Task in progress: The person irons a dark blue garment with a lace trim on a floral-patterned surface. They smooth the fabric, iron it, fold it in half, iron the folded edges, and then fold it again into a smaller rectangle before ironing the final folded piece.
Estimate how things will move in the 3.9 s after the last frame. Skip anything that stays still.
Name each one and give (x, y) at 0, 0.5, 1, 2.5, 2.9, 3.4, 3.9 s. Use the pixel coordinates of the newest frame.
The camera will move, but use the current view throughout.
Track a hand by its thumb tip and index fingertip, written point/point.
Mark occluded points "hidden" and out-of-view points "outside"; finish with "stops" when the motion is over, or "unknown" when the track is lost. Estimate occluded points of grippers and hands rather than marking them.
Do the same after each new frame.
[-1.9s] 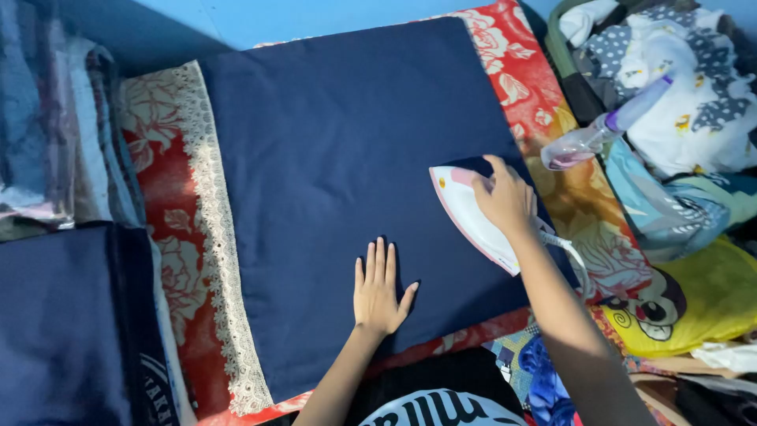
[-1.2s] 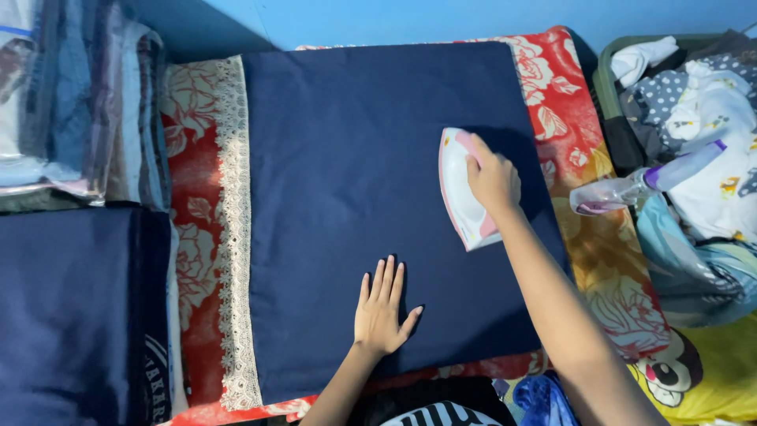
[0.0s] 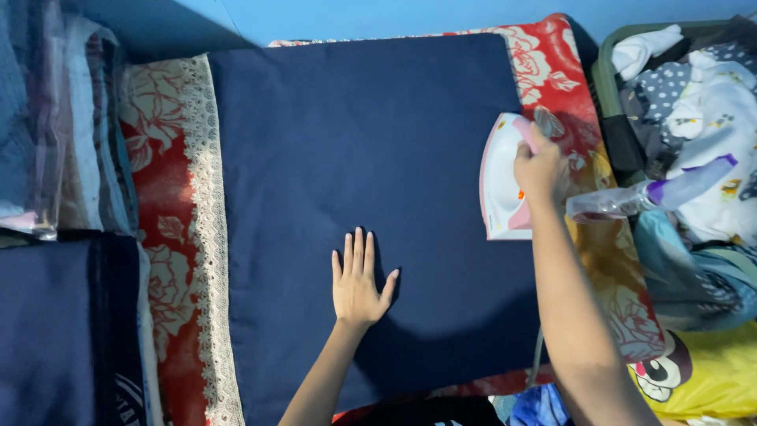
white and pink iron: (512, 180) (519, 208) (530, 266) (304, 282) (261, 260) (255, 314) (258, 278)
left hand: (398, 271)/(372, 235) (398, 272)/(372, 236) (396, 272)/(370, 235) (279, 323)/(246, 295) (216, 327)/(202, 296) (202, 330)/(193, 294) (196, 338)/(185, 301)
right hand: (523, 143)/(532, 126) (530, 175)/(540, 154) (544, 242)/(555, 223) (291, 262)/(286, 221) (246, 229)/(252, 193) (241, 294)/(247, 251) (239, 250)/(242, 209)

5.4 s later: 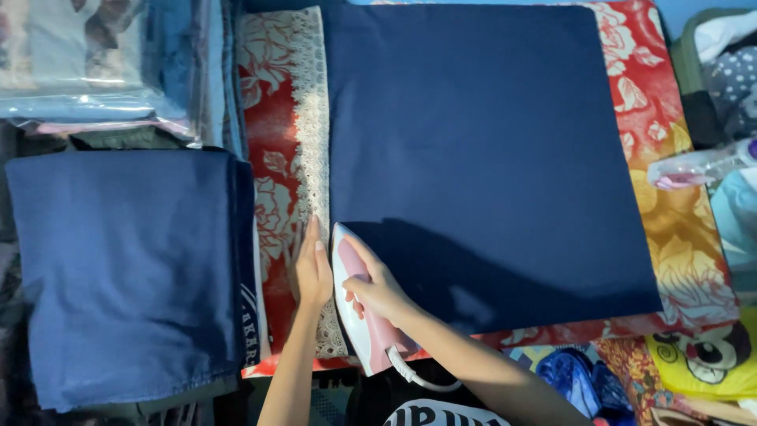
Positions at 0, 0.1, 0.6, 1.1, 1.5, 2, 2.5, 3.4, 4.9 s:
white and pink iron: (364, 299) (368, 299) (464, 295) (524, 278) (517, 253) (481, 187) (471, 160) (585, 199) (601, 246)
left hand: (316, 244)/(315, 215) (317, 241)/(315, 214) (332, 242)/(314, 213) (421, 241)/(403, 211) (422, 243)/(404, 213) (423, 243)/(405, 211) (425, 242)/(406, 210) (413, 197)/(384, 166) (409, 198)/(379, 171)
right hand: (346, 283)/(346, 234) (354, 285)/(348, 237) (465, 297)/(429, 264) (508, 298)/(484, 271) (485, 238)/(494, 225) (449, 161)/(465, 159) (438, 131)/(441, 117) (590, 153)/(608, 134) (606, 219)/(620, 194)

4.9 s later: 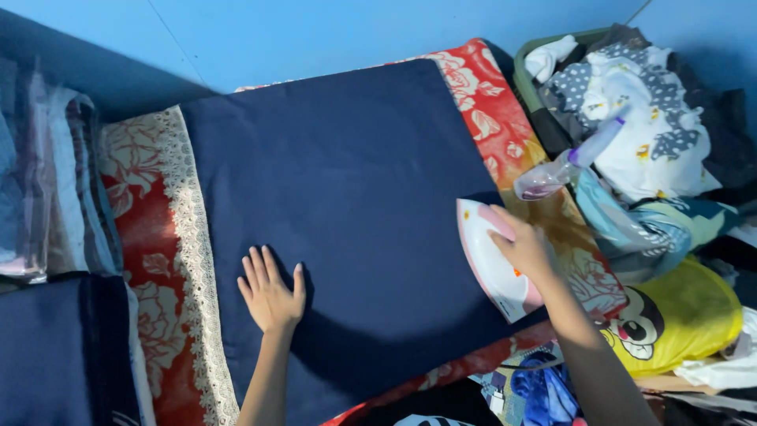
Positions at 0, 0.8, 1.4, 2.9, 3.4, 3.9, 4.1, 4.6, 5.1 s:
white and pink iron: (499, 258) (584, 268) (608, 256) (614, 254) (365, 321) (305, 334) (296, 308) (255, 288) (258, 286)
dark blue garment with lace trim: (339, 237) (339, 237) (361, 229) (358, 268) stops
left hand: (300, 267)/(265, 249) (260, 371)/(207, 404) (266, 383)/(227, 414) (312, 381)/(270, 366) (301, 368)/(253, 359) (282, 376)/(228, 367) (251, 382)/(215, 362) (225, 387)/(205, 359) (232, 385)/(211, 357)
right hand: (490, 234)/(495, 208) (584, 237)/(604, 217) (528, 251)/(541, 250) (623, 250)/(649, 245) (374, 325)/(367, 299) (300, 330)/(299, 308) (273, 304)/(295, 273) (234, 269)/(248, 264) (233, 272)/(243, 272)

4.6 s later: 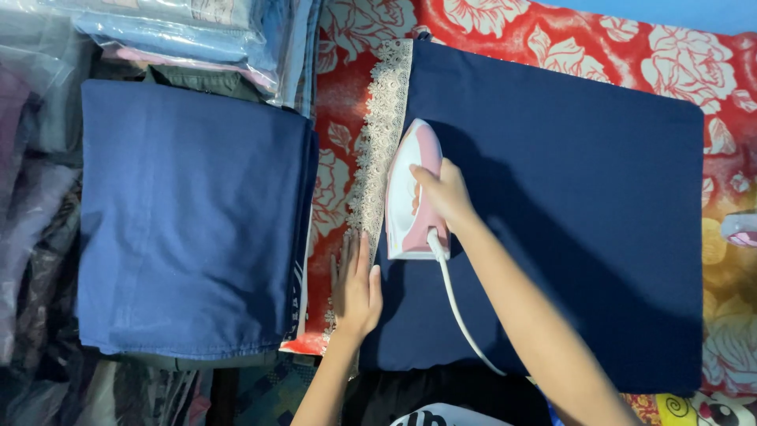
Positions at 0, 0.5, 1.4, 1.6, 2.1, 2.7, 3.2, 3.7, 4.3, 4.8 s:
white and pink iron: (416, 194) (421, 193) (501, 255) (538, 263) (586, 278) (630, 244) (654, 175) (646, 189) (621, 221) (619, 149)
left hand: (376, 266)/(366, 233) (377, 267)/(366, 234) (459, 230)/(443, 193) (465, 227)/(445, 190) (459, 228)/(440, 191) (469, 228)/(439, 187) (465, 229)/(439, 188) (464, 231)/(443, 188) (465, 228)/(441, 185) (460, 233)/(439, 190)
right hand: (415, 167)/(422, 169) (413, 169)/(417, 173) (503, 240)/(514, 242) (546, 254)/(558, 249) (598, 274)/(613, 270) (654, 233)/(667, 227) (708, 147)/(696, 158) (666, 177)/(680, 169) (644, 214)/(657, 208) (651, 132)/(652, 124)

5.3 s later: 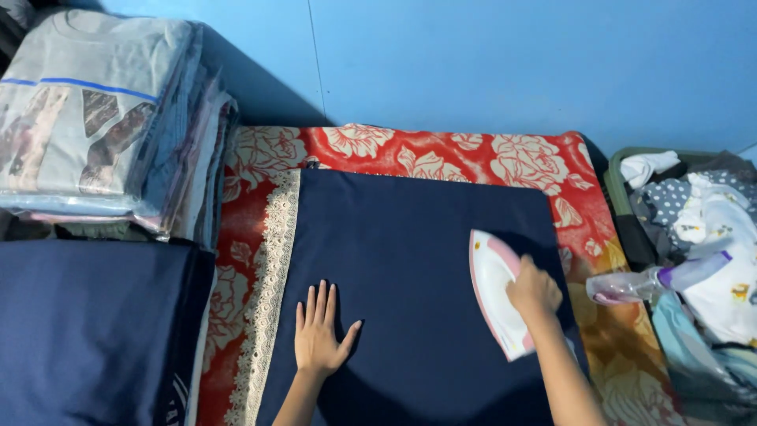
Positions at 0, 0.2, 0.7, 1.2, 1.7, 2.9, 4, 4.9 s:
white and pink iron: (502, 293) (497, 339) (477, 268) (472, 209) (475, 291) (440, 210) (436, 273) (423, 242)
right hand: (510, 283)/(523, 271) (509, 332)/(525, 322) (492, 253)/(496, 248) (483, 191)/(489, 184) (477, 280)/(492, 270) (443, 193)/(455, 185) (439, 259)/(453, 251) (421, 227)/(436, 216)

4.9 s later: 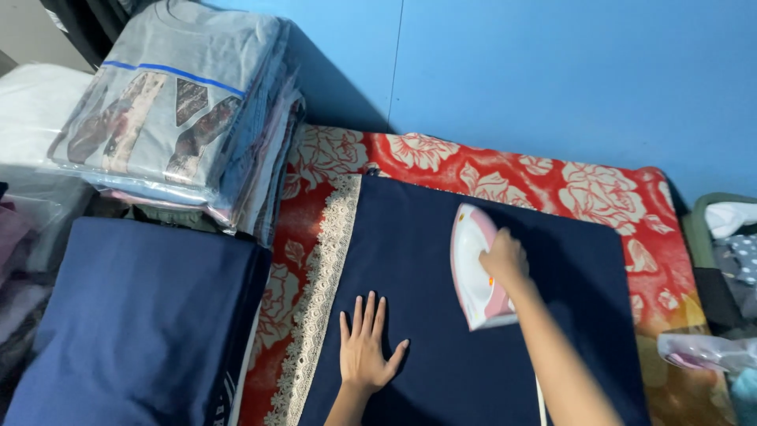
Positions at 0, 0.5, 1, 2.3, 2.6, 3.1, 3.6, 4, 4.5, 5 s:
white and pink iron: (481, 267) (480, 338) (467, 229) (454, 268) (425, 219) (421, 207) (417, 260) (412, 254) (538, 332) (679, 424)
left hand: (407, 340)/(383, 298) (408, 340)/(382, 297) (408, 335)/(382, 293) (373, 345)/(333, 315) (373, 343)/(332, 312) (375, 341)/(335, 311) (375, 343)/(333, 313) (372, 343)/(331, 313) (369, 346)/(328, 316) (344, 318)/(294, 313)
right hand: (483, 252)/(499, 244) (484, 327)/(498, 316) (470, 213)/(481, 205) (459, 260)/(453, 230) (427, 211)/(418, 185) (423, 196)/(418, 175) (427, 258)/(416, 238) (419, 241)/(414, 226) (556, 319)/(559, 302) (703, 414)/(718, 398)

